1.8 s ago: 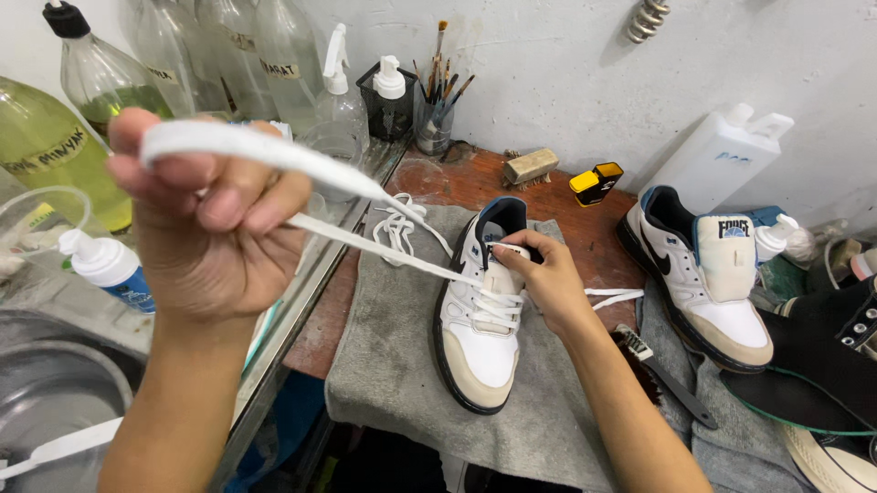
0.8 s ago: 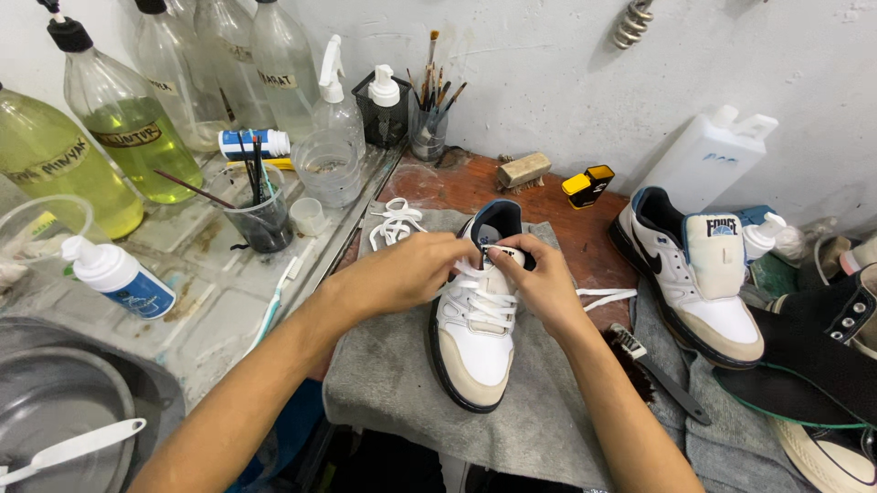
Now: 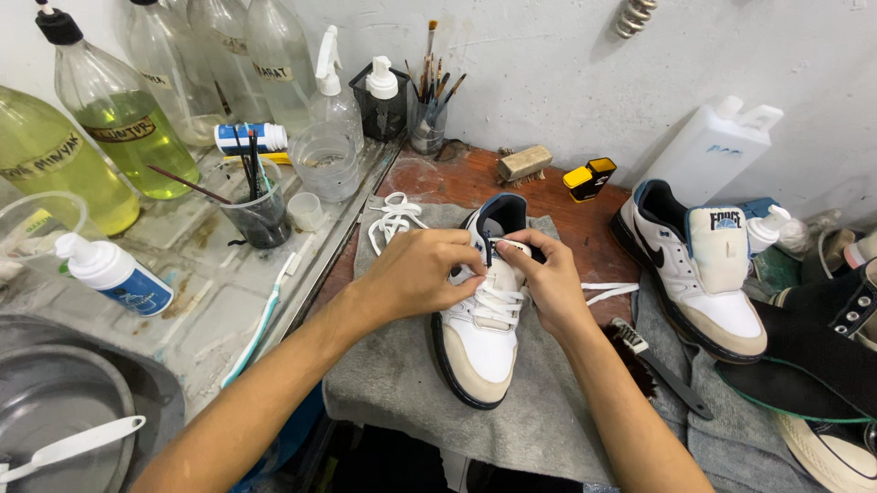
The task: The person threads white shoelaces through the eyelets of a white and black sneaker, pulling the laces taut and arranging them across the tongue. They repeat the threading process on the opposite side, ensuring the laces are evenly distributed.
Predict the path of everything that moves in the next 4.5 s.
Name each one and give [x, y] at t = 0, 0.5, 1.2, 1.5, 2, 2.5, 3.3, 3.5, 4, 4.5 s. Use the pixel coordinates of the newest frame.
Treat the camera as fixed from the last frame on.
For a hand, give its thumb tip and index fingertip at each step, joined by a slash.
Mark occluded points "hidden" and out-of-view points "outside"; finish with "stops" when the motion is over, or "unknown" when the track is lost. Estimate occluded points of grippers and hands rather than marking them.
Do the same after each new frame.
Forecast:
white shoelace: [491, 292] [494, 297] [481, 295] [480, 295] [476, 299] [474, 297] [507, 282] [511, 287] [499, 287] [501, 289]
left hand: [478, 282]/[473, 276] [484, 285]/[475, 282] [476, 285]/[480, 275] [477, 285]/[478, 275] [474, 292]/[476, 257] [473, 286]/[474, 259] [472, 264]/[483, 247] [472, 263]/[483, 247] [474, 266]/[484, 243] [468, 296]/[487, 243]
right hand: [497, 245]/[499, 241] [497, 243]/[500, 239] [498, 291]/[502, 262] [498, 292]/[496, 272] [492, 297]/[487, 282] [486, 290]/[488, 289] [720, 203]/[730, 208] [711, 215]/[718, 211] [531, 276]/[532, 279] [557, 256]/[557, 263]

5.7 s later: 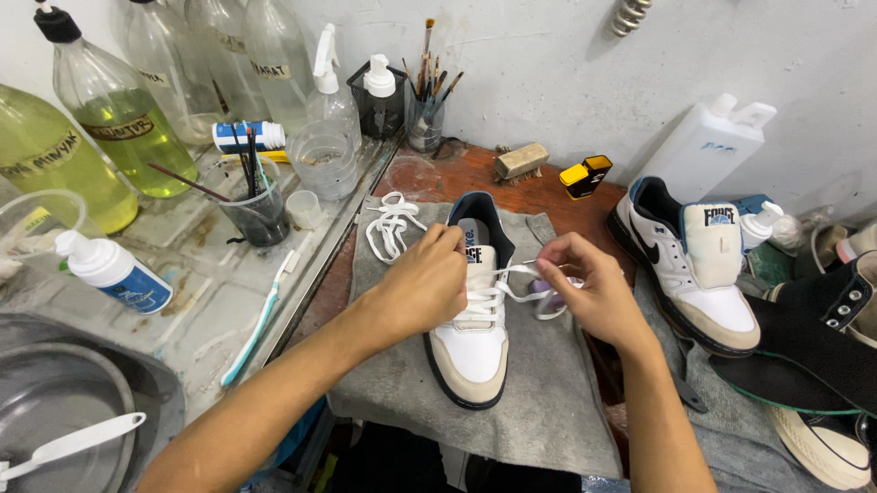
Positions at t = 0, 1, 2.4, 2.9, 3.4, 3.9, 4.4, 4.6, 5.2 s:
white and black sneaker: [470, 305] [463, 303] [461, 290] [460, 289] [450, 292] [447, 293] [449, 292] [449, 289] [473, 298]
white shoelace: [499, 281] [480, 293] [483, 282] [482, 281] [458, 280] [455, 279] [470, 273] [475, 269] [509, 270]
left hand: [455, 293]/[452, 283] [464, 292]/[455, 265] [458, 261]/[462, 250] [458, 266]/[458, 258] [459, 246]/[475, 219] [460, 246]/[475, 225] [458, 244]/[475, 226] [460, 245]/[476, 226] [467, 251]/[499, 240]
right hand: [536, 266]/[537, 261] [485, 276]/[490, 275] [491, 242]/[493, 229] [491, 245]/[496, 229] [471, 272]/[478, 261] [475, 262]/[473, 263] [510, 252]/[506, 264] [529, 244]/[524, 249] [691, 204]/[695, 206]

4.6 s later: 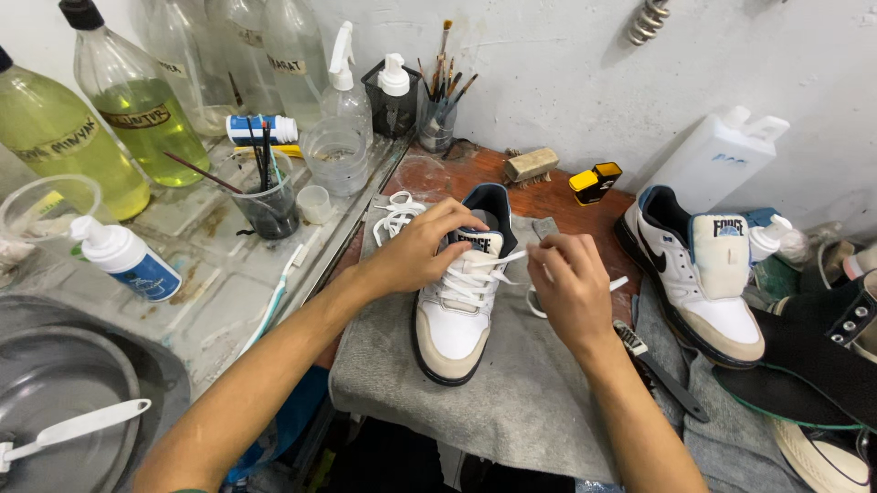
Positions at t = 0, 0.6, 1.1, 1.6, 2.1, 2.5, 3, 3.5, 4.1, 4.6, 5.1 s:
white and black sneaker: [458, 290] [481, 300] [462, 312] stops
white shoelace: [484, 271] [517, 274] [516, 289] [526, 300] [532, 286] [515, 298] [511, 306] [504, 308] [502, 304] [487, 296] [494, 299]
left hand: [470, 247]/[487, 229] [478, 254]/[509, 244] [470, 257]/[508, 258] [535, 287]/[549, 268] [512, 265]/[520, 263] [507, 285]/[505, 275] [491, 289]/[489, 284] [490, 296]/[496, 286] [492, 296]/[495, 287] [424, 172]/[420, 173] [476, 279]/[477, 271]
right hand: [539, 249]/[534, 253] [702, 216]/[707, 218] [727, 225]/[713, 236] [547, 271]/[555, 270] [595, 269]/[602, 254] [520, 287]/[523, 280] [507, 300]/[518, 294] [495, 309]/[509, 306] [507, 293]/[509, 290] [507, 306]/[510, 302] [524, 297]/[530, 294]

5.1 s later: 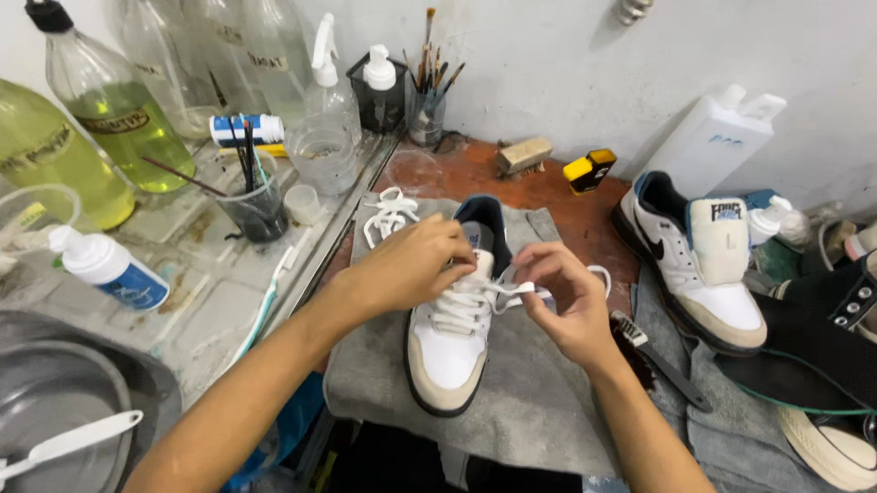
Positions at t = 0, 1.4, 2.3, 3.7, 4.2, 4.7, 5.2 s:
white and black sneaker: [455, 310] [454, 305] [472, 310] [471, 319] stops
white shoelace: [488, 292] [481, 270] [488, 266] [535, 292] [494, 272] [519, 286] [503, 261]
left hand: [469, 272]/[471, 264] [479, 256]/[491, 225] [492, 258]/[508, 208] [523, 288]/[500, 302] [469, 194]/[488, 189] [516, 266]/[542, 235] [474, 205]/[487, 198]
right hand: [519, 289]/[525, 286] [487, 248]/[486, 257] [500, 230]/[488, 219] [561, 235]/[579, 247] [497, 293]/[495, 292] [534, 268]/[524, 273] [549, 268]/[536, 275]

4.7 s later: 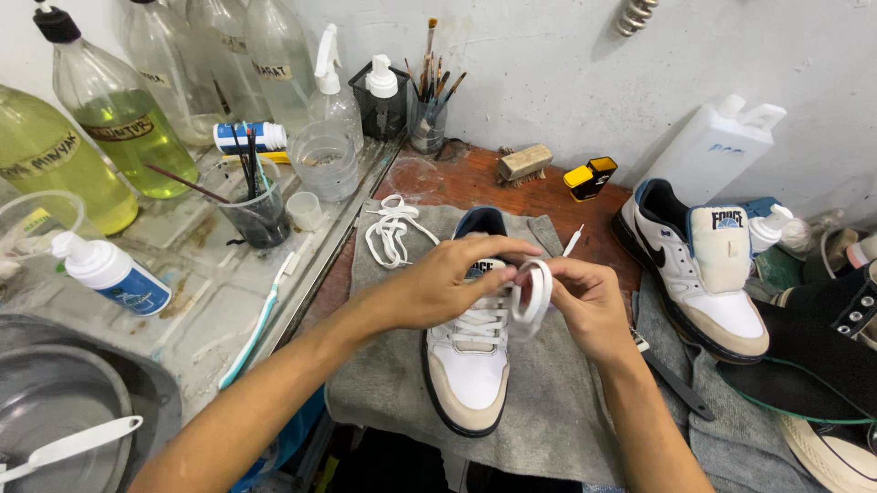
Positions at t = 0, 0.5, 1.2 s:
white shoelace: [521, 294] [504, 269] [514, 280]
left hand: [517, 274]/[544, 244] [475, 213]/[488, 206] [522, 276]/[542, 248]
right hand: [535, 276]/[525, 281] [550, 277]/[537, 283] [571, 277]/[557, 296]

